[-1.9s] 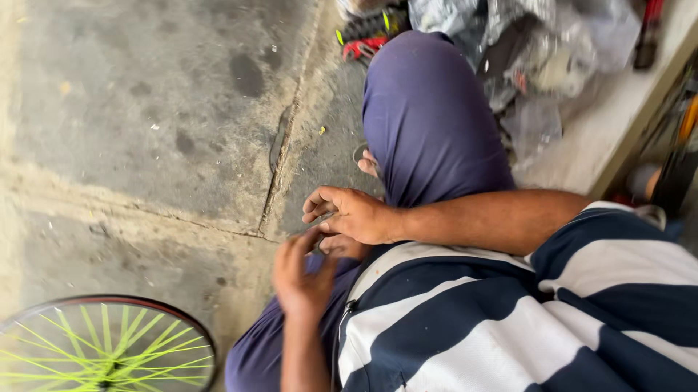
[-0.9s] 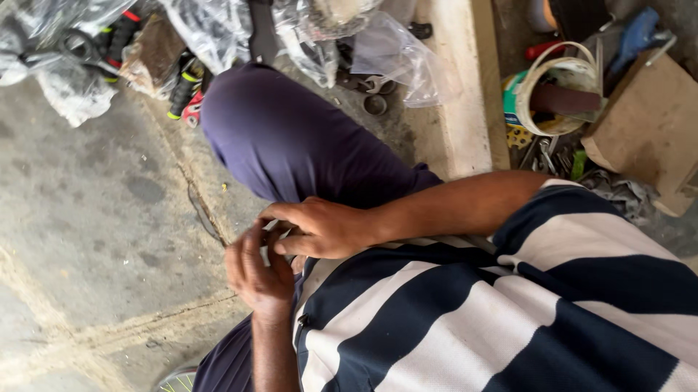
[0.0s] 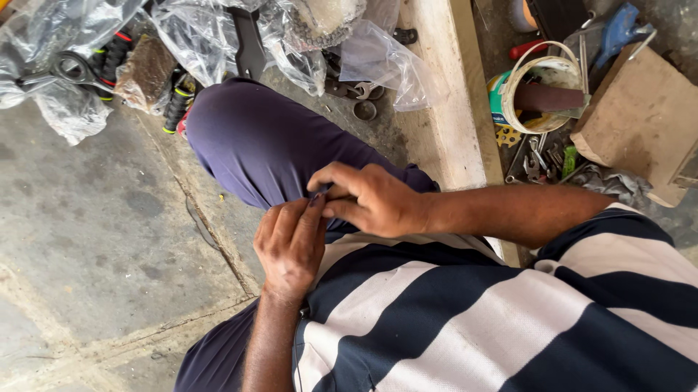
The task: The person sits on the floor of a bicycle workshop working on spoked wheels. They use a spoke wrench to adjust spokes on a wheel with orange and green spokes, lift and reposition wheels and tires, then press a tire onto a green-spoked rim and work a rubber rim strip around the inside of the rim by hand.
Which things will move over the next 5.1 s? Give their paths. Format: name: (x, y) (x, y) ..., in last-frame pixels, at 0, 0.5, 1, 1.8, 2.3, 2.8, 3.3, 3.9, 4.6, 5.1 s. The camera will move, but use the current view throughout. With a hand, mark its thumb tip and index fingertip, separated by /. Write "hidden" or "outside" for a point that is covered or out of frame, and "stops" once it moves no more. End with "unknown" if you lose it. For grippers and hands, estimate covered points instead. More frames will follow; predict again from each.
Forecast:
orange-handled scissors: hidden hidden hidden hidden hidden (357, 37) (266, 232) (275, 235) (280, 239) (286, 235)
small dark rubber piece: (321, 193) (221, 225) (163, 244) (189, 239) (172, 217) (171, 248) (214, 275) (216, 277) (201, 292) (219, 285)
left hand: (329, 207)/(319, 195) (215, 254)/(213, 245) (168, 230)/(175, 239) (194, 231)/(190, 232) (178, 206)/(173, 209) (177, 237)/(188, 231) (220, 266)/(222, 256) (226, 272)/(224, 264) (194, 300)/(206, 281) (200, 292)/(229, 279)
right hand: (324, 213)/(316, 189) (346, 192)/(339, 165) unknown

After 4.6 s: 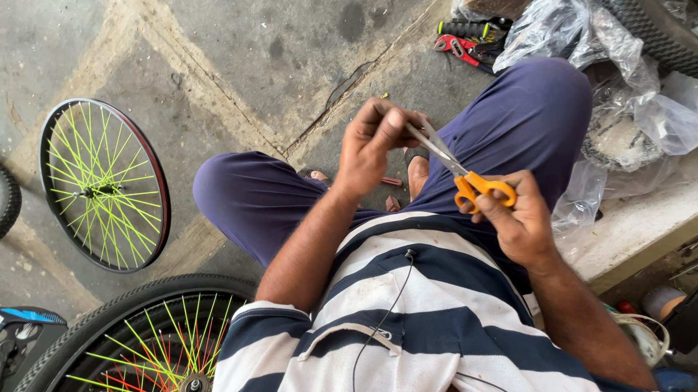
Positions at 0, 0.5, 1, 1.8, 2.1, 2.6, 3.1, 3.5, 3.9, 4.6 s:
orange-handled scissors: (461, 174) (467, 179) (471, 180) (478, 184) (479, 183) (477, 187) (479, 186) (480, 187) (493, 186) (652, 198)
small dark rubber piece: (401, 122) (395, 134) (402, 140) (412, 145) (406, 142) (404, 144) (405, 145) (407, 145) (401, 138) (399, 136)
left hand: (399, 119)/(409, 122) (392, 120)/(395, 140) (406, 131)/(395, 141) (417, 139)/(406, 135) (404, 147)/(405, 138) (405, 133)/(395, 141) (406, 139)/(392, 145) (408, 135)/(397, 141) (402, 122)/(401, 149) (400, 141)/(403, 139)
right hand: (480, 198)/(489, 188) (497, 190)/(506, 184) (500, 187)/(508, 181) (499, 199)/(516, 188) (506, 196)/(520, 184) (498, 203)/(518, 194) (503, 204)/(522, 193) (500, 203)/(521, 193) (512, 205)/(536, 199) (632, 207)/(643, 209)

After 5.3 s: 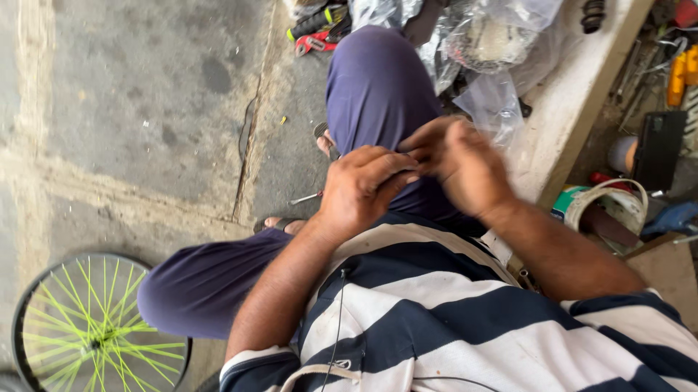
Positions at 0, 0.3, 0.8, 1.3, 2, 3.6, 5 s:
bicycle rim with neon green spokes: (100, 335) (100, 335) (100, 335) (100, 335) (100, 335) (100, 335) (21, 102)
orange-handled scissors: (482, 155) (470, 175) (470, 175) (470, 175) (470, 175) hidden hidden
left hand: (411, 180)/(408, 167) (424, 186)/(426, 174) (415, 183)/(402, 179) (451, 196)/(438, 194) (345, 168)/(346, 169) (148, 328)/(148, 325) (55, 174)/(48, 190)
right hand: (462, 128)/(433, 134) (435, 154)/(409, 157) (587, 226)/(596, 222) (502, 197)/(505, 180) (693, 29)/(693, 27) (279, 159)/(268, 147) outside

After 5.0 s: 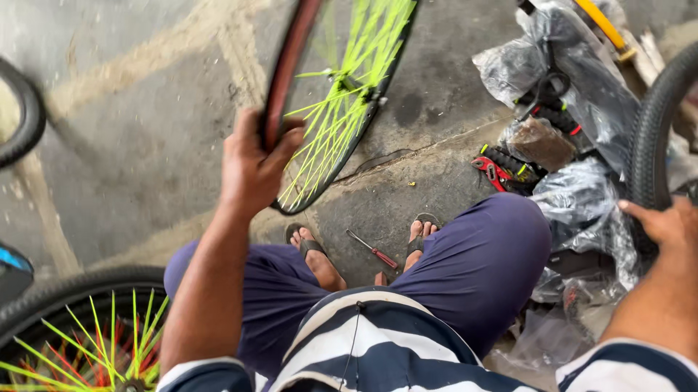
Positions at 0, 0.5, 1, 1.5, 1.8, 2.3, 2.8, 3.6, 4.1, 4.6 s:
bicycle rim with neon green spokes: (340, 85) (318, 65) (264, 87) (231, 139) (222, 146) (209, 130) (237, 163) stops
black knobby bicycle tire: (660, 131) (592, 142) (496, 157) (348, 181) (389, 162) (396, 157) (368, 163) (464, 120) (306, 156) (274, 167)
left hand: (295, 131)/(275, 129) (274, 122)/(240, 89) (250, 132)/(215, 94) (227, 135)/(183, 102) (215, 133)/(180, 106) (172, 163)/(162, 162) (199, 179)/(177, 175) (311, 81)/(288, 85) (362, 101)/(308, 34) (98, 132)/outside

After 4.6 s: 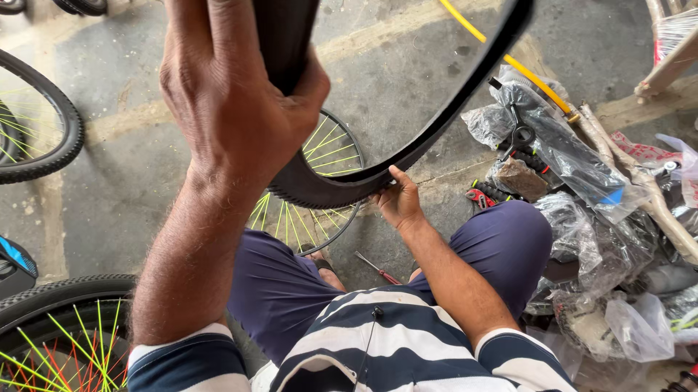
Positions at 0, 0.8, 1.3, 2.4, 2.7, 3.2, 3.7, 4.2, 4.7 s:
bicycle rim with neon green spokes: (297, 183) (297, 183) (297, 183) (297, 183) (297, 183) (279, 176) (256, 144) (311, 116) (327, 157)
black knobby bicycle tire: (376, 93) (462, 161) (465, 157) (441, 107) (497, 125) (466, 162) (430, 173) (405, 162) (431, 183)
left hand: (284, 66)/outside (424, 225)/(430, 233) (338, 134)/(312, 127) (249, 60)/(197, 33) (295, 103)/(282, 85) (241, 221)/(218, 234) (212, 191)/(198, 184) (305, 138)/(276, 100) (333, 153)/(306, 121)
right hand: (394, 167)/(384, 169) (454, 139)/(468, 89) (697, 144)/(638, 124) (689, 161)/(653, 142) (661, 128)/(637, 106) (553, 109)/(536, 76) (476, 109)/(477, 106) (432, 116)/(434, 97) (485, 118)/(479, 108)

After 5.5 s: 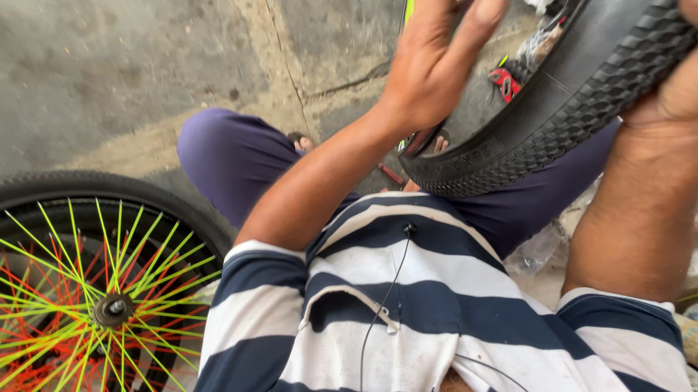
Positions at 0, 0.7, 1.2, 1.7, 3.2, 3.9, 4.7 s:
bicycle rim with neon green spokes: (412, 44) (445, 69) (439, 63) hidden outside outside (447, 26)
black knobby bicycle tire: (551, 103) (532, 132) (531, 123) (528, 120) outside (563, 0) outside
left hand: (496, 6)/outside (567, 38)/(584, 21) (550, 24)/(568, 16) unknown
right hand: (665, 3)/outside (601, 91)/(587, 53) (620, 69)/(604, 22) (630, 68)/(613, 15) outside outside outside

